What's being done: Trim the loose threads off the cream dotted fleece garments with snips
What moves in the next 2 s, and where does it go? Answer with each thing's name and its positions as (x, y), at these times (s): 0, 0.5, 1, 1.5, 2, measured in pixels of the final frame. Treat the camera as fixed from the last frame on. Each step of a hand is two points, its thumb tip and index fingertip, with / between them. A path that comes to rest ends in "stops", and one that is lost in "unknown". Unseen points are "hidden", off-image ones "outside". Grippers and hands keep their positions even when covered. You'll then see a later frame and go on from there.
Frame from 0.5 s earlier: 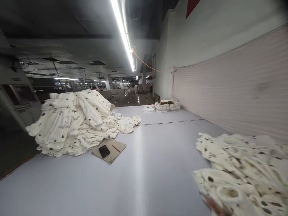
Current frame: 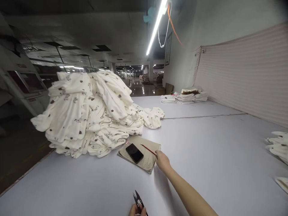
black metal thread snips: hidden (143, 162) (148, 158) (144, 159) (138, 165)
red pencil: (149, 150) (160, 140) (157, 143) (154, 145) (137, 154)
right hand: (154, 156)/(154, 153) (154, 144)/(155, 144) (152, 148)/(152, 149) (154, 150)/(156, 153) (110, 154)/(113, 147)

